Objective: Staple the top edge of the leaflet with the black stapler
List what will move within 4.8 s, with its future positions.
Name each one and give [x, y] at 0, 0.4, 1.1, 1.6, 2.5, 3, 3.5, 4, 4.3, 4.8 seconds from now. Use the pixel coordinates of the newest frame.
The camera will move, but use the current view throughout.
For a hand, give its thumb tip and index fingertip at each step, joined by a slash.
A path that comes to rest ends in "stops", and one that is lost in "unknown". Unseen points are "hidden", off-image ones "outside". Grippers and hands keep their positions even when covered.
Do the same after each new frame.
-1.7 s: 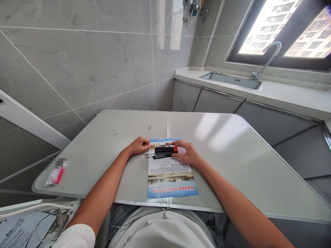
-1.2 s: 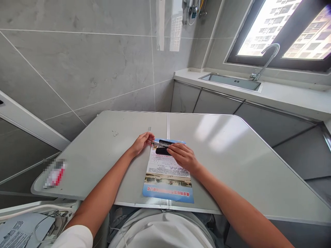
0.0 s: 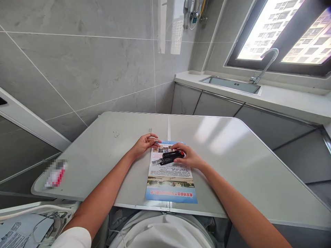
black stapler: [171, 157] [168, 157] [168, 157] [168, 157] [173, 155] [175, 154] [176, 151] stops
silver staple strip: [154, 139] [160, 142] [190, 135] [191, 131] stops
silver staple strip: [151, 130] [151, 130] [151, 130] [150, 133] [149, 138] [152, 138] [157, 145] [162, 150] stops
left hand: [156, 139]/[157, 138] [161, 144]/[163, 141] [146, 134]/[147, 135] [152, 140]/[155, 134] [147, 140]/[152, 136] [153, 138]/[151, 137] [160, 146]/[158, 143] [163, 153]/[163, 152] [164, 153]/[163, 152] [163, 155]/[163, 154]
right hand: [173, 157]/[173, 150] [164, 152]/[160, 148] [191, 133]/[191, 135] [195, 133]/[193, 132] [171, 158]/[168, 150] [173, 157]/[170, 149] [173, 154]/[172, 147] stops

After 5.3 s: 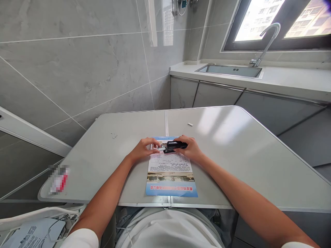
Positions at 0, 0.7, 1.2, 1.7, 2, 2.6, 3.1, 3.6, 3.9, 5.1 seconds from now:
black stapler: [175, 146] [191, 132] [182, 141] [173, 149] [171, 151] [175, 149] [173, 146] [196, 135] [192, 137] [188, 136]
left hand: [160, 152]/[161, 148] [159, 148]/[161, 143] [163, 144]/[164, 140] [165, 154]/[166, 145] [165, 155]/[166, 146] [165, 152]/[166, 142] [165, 147]/[165, 141] [164, 153]/[166, 143] [163, 154]/[166, 144] [163, 156]/[165, 147]
right hand: [175, 149]/[173, 143] [189, 135]/[189, 130] [182, 144]/[181, 137] [172, 152]/[171, 145] [170, 155]/[167, 148] [174, 152]/[172, 145] [172, 150]/[171, 143] [192, 138]/[193, 132] [187, 141]/[187, 135] [187, 136]/[181, 132]

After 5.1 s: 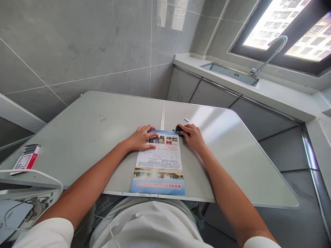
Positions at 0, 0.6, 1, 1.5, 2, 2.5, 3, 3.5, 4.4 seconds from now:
black stapler: [182, 131] [182, 130] [182, 131] [182, 131] [181, 131] [184, 131] [187, 124] [158, 147] [191, 149]
blue and white printed leaflet: [159, 160] [159, 160] [160, 160] [159, 159] [159, 160] [160, 161] [159, 161] [164, 162] [194, 164]
left hand: [155, 147]/[158, 138] [155, 147]/[158, 138] [155, 147]/[158, 138] [155, 148]/[158, 138] [155, 147]/[158, 139] [155, 147]/[158, 138] [155, 144]/[158, 134] [139, 120]/[141, 122] [135, 119]/[136, 123]
right hand: [182, 130]/[177, 125] [183, 131]/[177, 126] [183, 130]/[177, 126] [183, 130]/[177, 126] [182, 131]/[175, 128] [185, 133]/[182, 123] [186, 128]/[188, 123] [161, 152]/[157, 143] [186, 140]/[180, 132]

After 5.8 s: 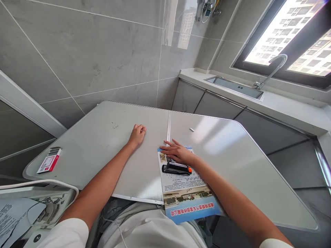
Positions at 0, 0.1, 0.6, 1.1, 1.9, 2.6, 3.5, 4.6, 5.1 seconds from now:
black stapler: [177, 169] [173, 165] [145, 149] [143, 150] [143, 150] [143, 150] [143, 150] [166, 146] [168, 145]
blue and white printed leaflet: [184, 184] [180, 179] [147, 163] [148, 164] [148, 164] [148, 164] [147, 158] [169, 160] [169, 162]
silver staple strip: [191, 130] [191, 130] [191, 130] [193, 130] [151, 124] stops
left hand: [145, 128]/[146, 132] [145, 127]/[146, 131] [138, 122]/[139, 126] [148, 135]/[148, 134] [148, 135]/[148, 133] [147, 135]/[147, 134] [143, 130]/[144, 131] [158, 149]/[159, 144] [157, 150]/[158, 146]
right hand: [169, 156]/[160, 153] [165, 152]/[157, 148] [145, 139]/[140, 136] [192, 130]/[189, 129] [152, 124]/[150, 123] [192, 134]/[190, 134] [165, 146]/[165, 137] [170, 153]/[170, 145] [174, 150]/[173, 142]

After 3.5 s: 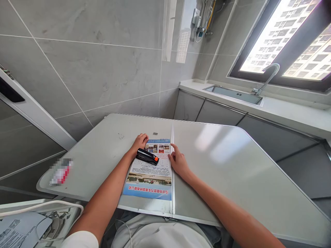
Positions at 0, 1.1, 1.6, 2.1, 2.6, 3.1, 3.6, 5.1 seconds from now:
black stapler: [147, 157] [171, 155] [172, 153] [171, 153] [175, 152] [170, 150] [174, 156] [176, 157]
blue and white printed leaflet: [152, 168] [174, 169] stops
silver staple strip: hidden hidden hidden hidden hidden [162, 147] [157, 141] [200, 139]
left hand: [147, 139]/[148, 141] [162, 158]/[163, 153] [162, 159]/[162, 155] [162, 160]/[160, 156] [162, 157]/[165, 144] [159, 145]/[164, 145] [155, 142]/[158, 139] [158, 145]/[158, 137]
right hand: [169, 154]/[169, 146] [174, 161]/[174, 154] [178, 158]/[176, 151] [178, 157]/[179, 154] [175, 154]/[173, 149] [176, 156]/[169, 155] [176, 162]/[175, 154] [200, 145]/[198, 139]

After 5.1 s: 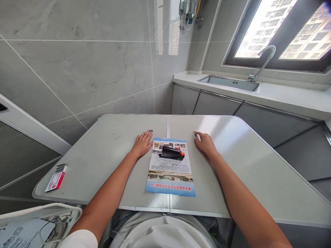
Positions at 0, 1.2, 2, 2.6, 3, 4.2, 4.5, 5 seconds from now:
black stapler: [172, 153] [172, 153] [169, 152] [168, 152] [169, 152] [169, 155] [166, 163] [190, 135]
silver staple strip: [151, 131] hidden [154, 141] [158, 150] [158, 151] hidden hidden hidden
left hand: [153, 142]/[153, 134] [148, 138]/[150, 139] [155, 142]/[157, 142] [160, 152]/[161, 150] [160, 154]/[160, 153] [157, 156]/[158, 148] [163, 163]/[164, 155] [161, 150]/[162, 142]
right hand: [196, 139]/[194, 133] [194, 135]/[191, 135] [166, 155]/[167, 152] [167, 155]/[168, 152] [167, 155]/[169, 153] [166, 157]/[167, 154] [164, 166]/[164, 161] [188, 136]/[188, 135]

